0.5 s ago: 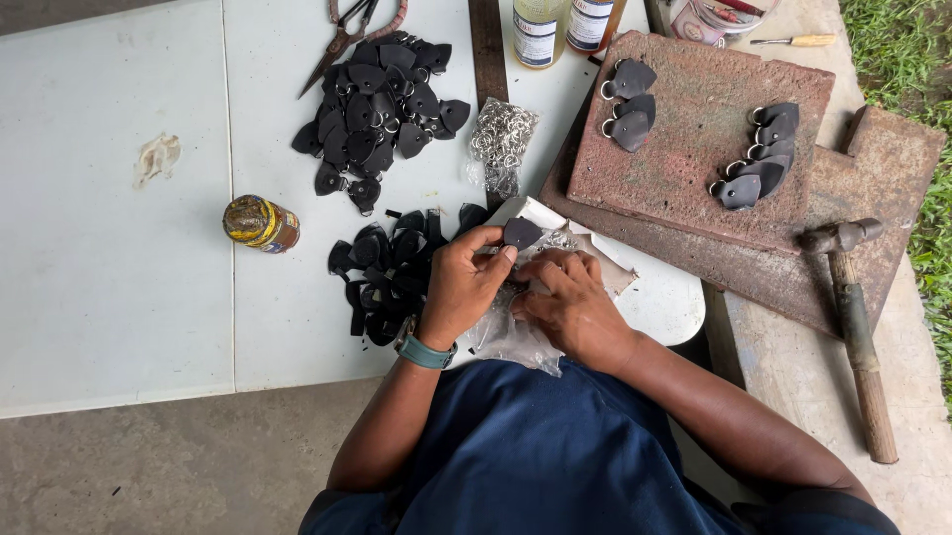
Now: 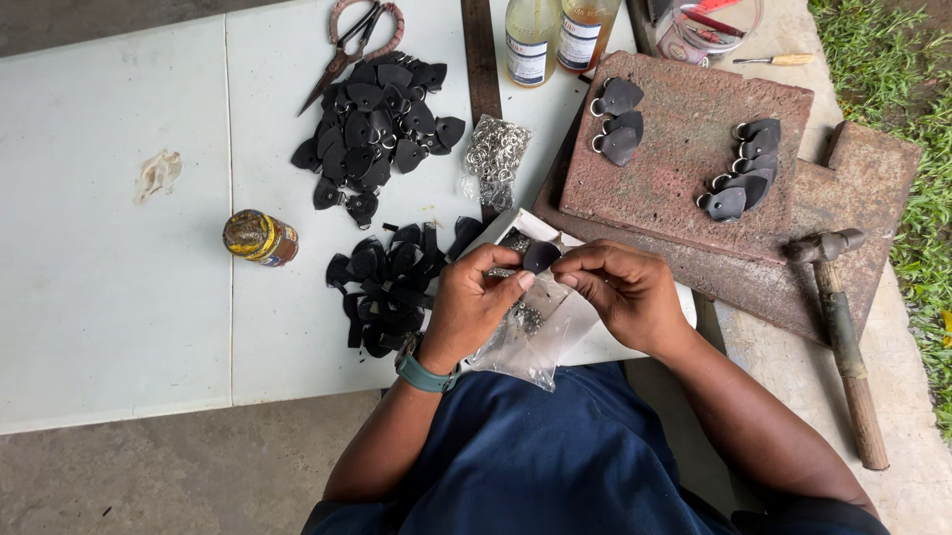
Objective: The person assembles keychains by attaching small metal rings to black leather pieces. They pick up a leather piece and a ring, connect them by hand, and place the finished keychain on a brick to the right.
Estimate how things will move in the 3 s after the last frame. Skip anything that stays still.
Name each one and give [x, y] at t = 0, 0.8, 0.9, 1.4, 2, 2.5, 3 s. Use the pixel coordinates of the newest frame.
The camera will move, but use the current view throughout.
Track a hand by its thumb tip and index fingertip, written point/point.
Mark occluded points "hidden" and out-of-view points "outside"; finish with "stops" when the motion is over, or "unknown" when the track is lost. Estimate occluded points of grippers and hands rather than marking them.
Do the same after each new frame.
black leather keychain piece: [540, 257] [561, 273] [565, 274] [581, 303] [727, 175] [806, 165] [806, 165]
small bunch of black leather keychains: [620, 120] [620, 120] [620, 120] [620, 120] [620, 120] [623, 151] [653, 165]
left hand: [531, 275]/[526, 265] [552, 291]/[550, 274] [552, 292]/[550, 275] [558, 314]/[555, 297] [677, 175]/[672, 164] [638, 118]/[632, 90] [621, 195]/[633, 158]
right hand: [564, 281]/[560, 271] [560, 286]/[586, 261] [563, 290]/[587, 254] [563, 316]/[574, 302] [690, 255]/[726, 209] [691, 262]/[718, 218] [686, 266]/[695, 240]

